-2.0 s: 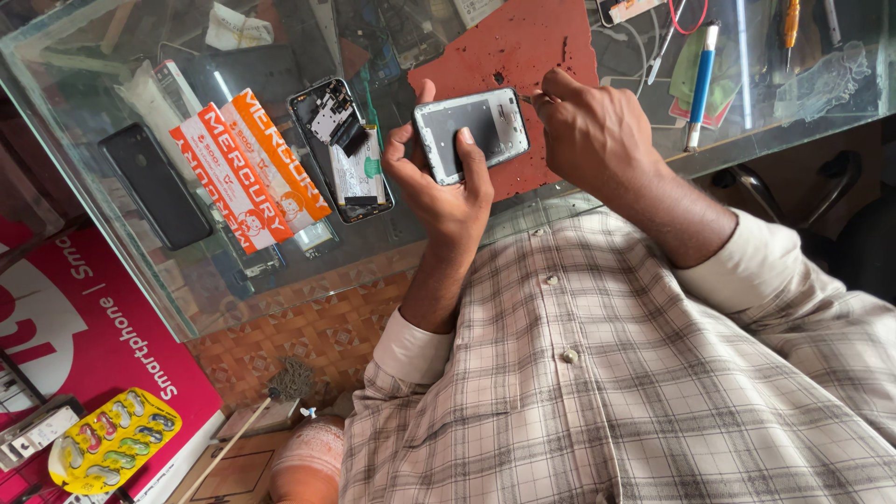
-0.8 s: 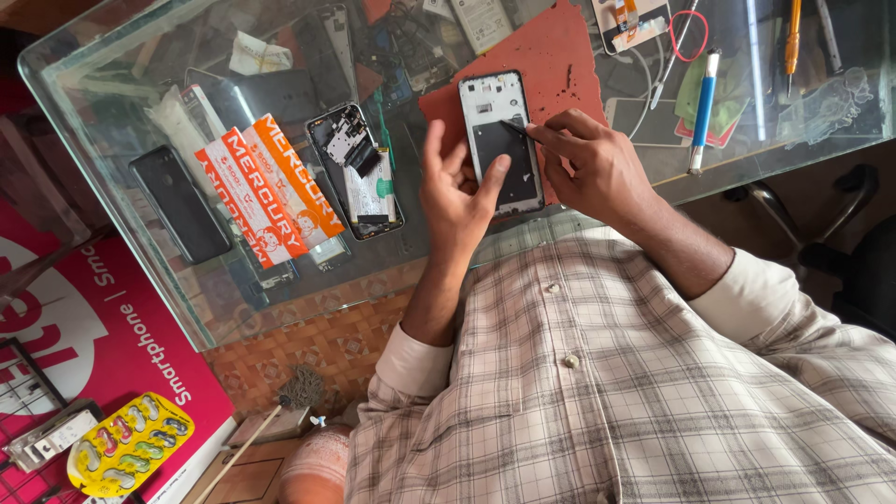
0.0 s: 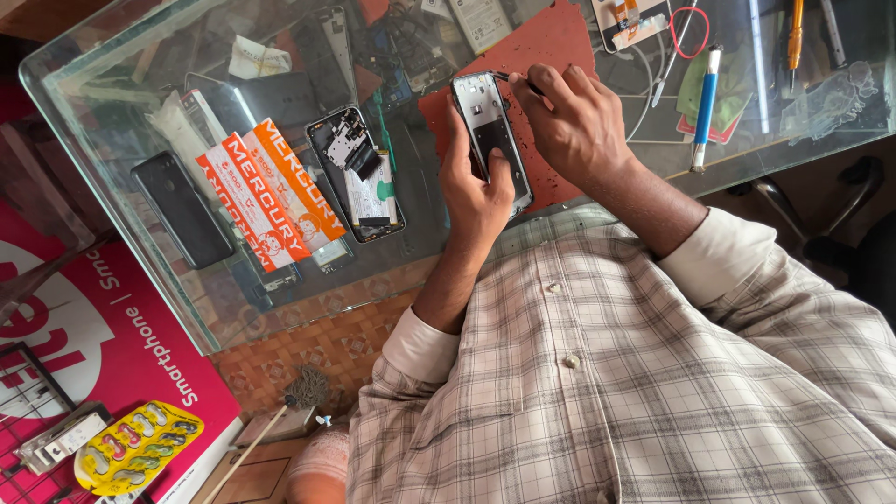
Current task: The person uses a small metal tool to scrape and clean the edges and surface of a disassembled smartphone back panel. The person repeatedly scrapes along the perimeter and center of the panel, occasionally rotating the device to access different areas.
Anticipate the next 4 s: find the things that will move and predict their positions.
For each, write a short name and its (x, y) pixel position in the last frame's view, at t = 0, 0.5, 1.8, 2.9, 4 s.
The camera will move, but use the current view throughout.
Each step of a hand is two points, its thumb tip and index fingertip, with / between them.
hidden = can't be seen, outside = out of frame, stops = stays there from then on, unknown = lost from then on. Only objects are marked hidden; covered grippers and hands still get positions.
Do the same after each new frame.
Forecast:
white smartphone back panel: (490, 141) (491, 142) (478, 167) (485, 186) (486, 188)
metal tweezers: (525, 83) (524, 84) (586, 169) (547, 162) (554, 165)
left hand: (494, 154)/(451, 98) (495, 154)/(454, 97) (502, 172)/(442, 133) (510, 183)/(463, 145) (509, 183)/(475, 155)
right hand: (532, 101)/(515, 76) (531, 104)/(514, 78) (586, 177)/(579, 152) (565, 195)/(555, 162) (567, 189)/(558, 163)

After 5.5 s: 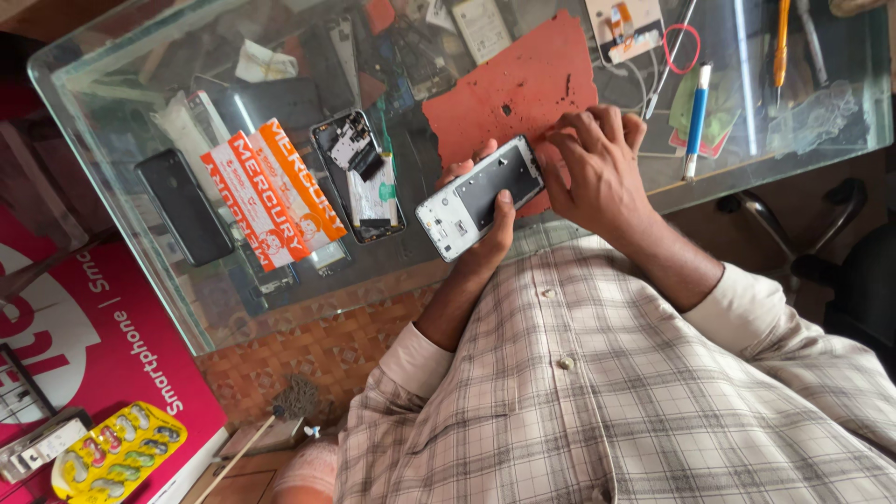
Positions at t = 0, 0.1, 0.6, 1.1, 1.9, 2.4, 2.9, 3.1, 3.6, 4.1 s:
white smartphone back panel: (480, 196) (482, 196) (490, 201) (471, 203) (476, 192) (480, 199) (488, 206) (491, 205) (494, 209) (498, 205)
metal tweezers: hidden hidden hidden (546, 182) (771, 53) (782, 94) stops
blue-handled brush tool: (696, 120) (696, 120) (696, 120) (696, 120) (696, 120) (702, 116) (595, 181) (583, 188) (558, 189) (571, 186)
left hand: (505, 193)/(471, 164) (506, 193)/(472, 164) (512, 198)/(486, 167) (494, 198)/(464, 167) (497, 189)/(468, 157) (526, 201)/(473, 164) (544, 224)/(486, 173) (542, 221)/(490, 175) (547, 213)/(519, 176) (554, 216)/(511, 174)
right hand: (550, 163)/(548, 142) (550, 164)/(545, 144) (546, 158)/(551, 157) (560, 145)/(571, 148) (735, 63)/(749, 57) (687, 123)/(709, 104) (590, 175)/(579, 145) (584, 192)/(564, 155) (560, 206)/(543, 163) (571, 202)/(546, 158)

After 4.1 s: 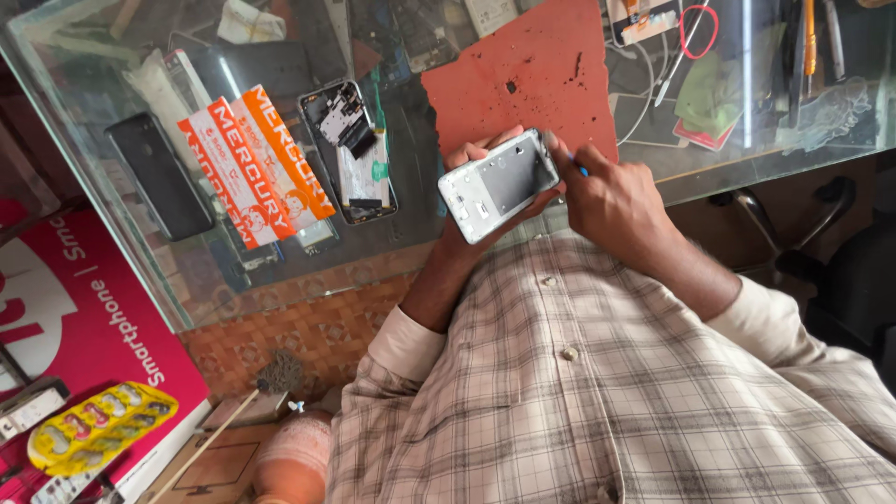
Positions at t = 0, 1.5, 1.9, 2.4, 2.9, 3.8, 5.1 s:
blue-handled brush tool: (577, 167) (582, 182) (593, 191) (589, 186) (598, 198) (574, 171) (566, 161)
right hand: (574, 185)/(551, 137) (596, 221)/(578, 170) (592, 227)/(574, 171) (595, 222)/(576, 170) (594, 217)/(574, 165) (596, 208)/(580, 162) (590, 207)/(575, 159)

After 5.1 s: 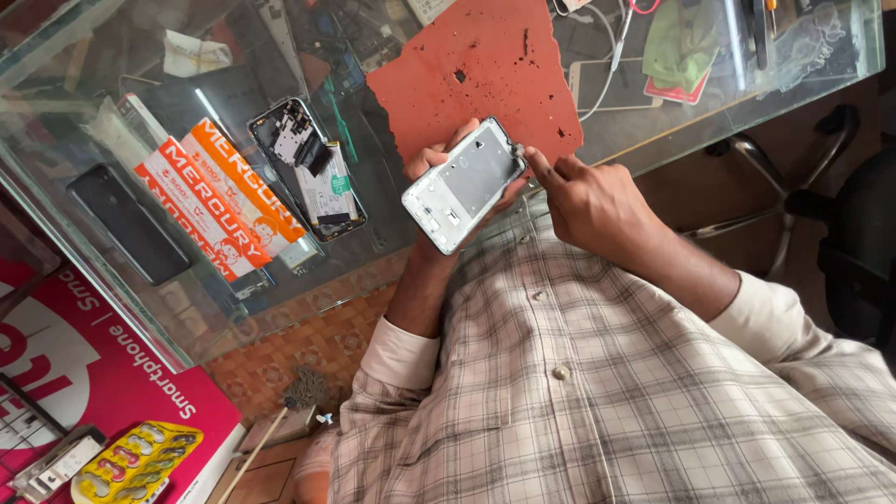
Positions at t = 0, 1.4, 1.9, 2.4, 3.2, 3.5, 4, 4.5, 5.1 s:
white smartphone back panel: (463, 185) (467, 181) (464, 182) (463, 185) (473, 192) (473, 192) (470, 188) (457, 202) (480, 231)
metal tweezers: (760, 32) (760, 32) outside (731, 3) (529, 175) (524, 171) (523, 165) (559, 165) (509, 171)
blue-handled brush tool: (526, 155) (667, 79) (685, 113) stops
orange screwdriver: (771, 7) (771, 7) outside outside (692, 16) stops
left hand: (527, 182)/(463, 150) (529, 179)/(452, 141) (526, 180)/(452, 142) (525, 184)/(448, 145) (532, 193)/(459, 159) (530, 191)/(461, 160) (532, 181)/(479, 146) (525, 209)/(474, 149) (537, 237)/(471, 199)
right hand: (559, 199)/(536, 152) (669, 91)/(674, 63) (769, 49)/(779, 38) (750, 30)/(761, 9) (553, 186)/(542, 172) (551, 188)/(536, 167) (551, 188)/(534, 165) (549, 163)/(547, 134) (533, 183)/(548, 174)

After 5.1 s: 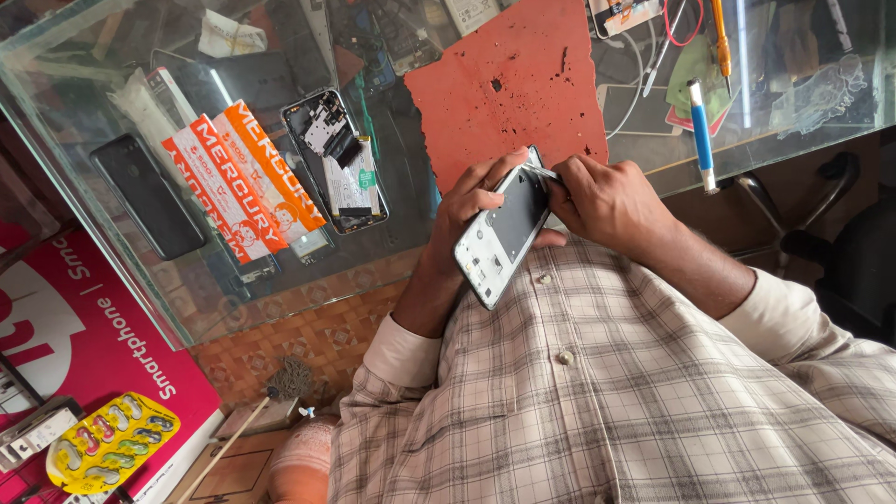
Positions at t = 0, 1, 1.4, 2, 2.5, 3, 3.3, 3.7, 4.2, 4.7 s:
white smartphone back panel: (503, 231) (482, 181) (482, 183) (483, 183) (489, 185) (469, 156) (471, 159) (474, 156) (476, 152) (482, 150)
metal tweezers: (543, 172) (751, 40) stops
blue-handled brush tool: (701, 136) (623, 170) (552, 163) (557, 171) (601, 133) (503, 72) (503, 84) (500, 105) (511, 104) (501, 101)
left hand: (556, 242)/(499, 198) (541, 192)/(495, 143) (539, 190)/(500, 146) (539, 190)/(498, 146) (538, 197)/(492, 159) (456, 122)/(451, 102) (459, 114)/(450, 107) (461, 110)/(450, 112) (458, 109)/(451, 102) (462, 107)/(457, 104)
right hand: (554, 190)/(571, 183) (616, 173)/(622, 146) (567, 187)/(550, 161) (567, 190)/(548, 156) (575, 151)/(576, 117) (498, 90)/(495, 58) (522, 108)/(495, 68) (511, 127)/(481, 92) (512, 114)/(498, 75) (496, 108)/(494, 94)

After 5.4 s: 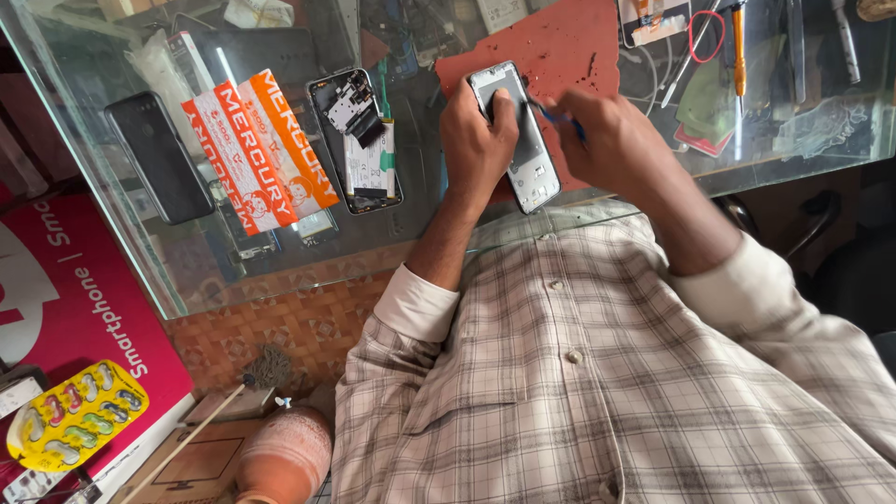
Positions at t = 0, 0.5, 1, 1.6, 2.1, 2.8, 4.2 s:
white smartphone back panel: (514, 136) (510, 135) (514, 124) (491, 117) stops
blue-handled brush tool: (568, 123) (609, 217) (606, 172) (608, 183) (549, 95) (538, 120) (567, 191)
left hand: (502, 91)/(494, 95) (496, 89)/(488, 86) (495, 107)/(484, 85) (464, 114)/(435, 98) (506, 163)/(480, 129) (510, 160)/(493, 150) (513, 164)/(480, 134)
right hand: (555, 112)/(550, 105) (602, 205)/(592, 192) (587, 199)/(586, 188) (597, 198)/(592, 180) (544, 106)/(544, 87) (538, 125)/(534, 115) (561, 186)/(555, 167)

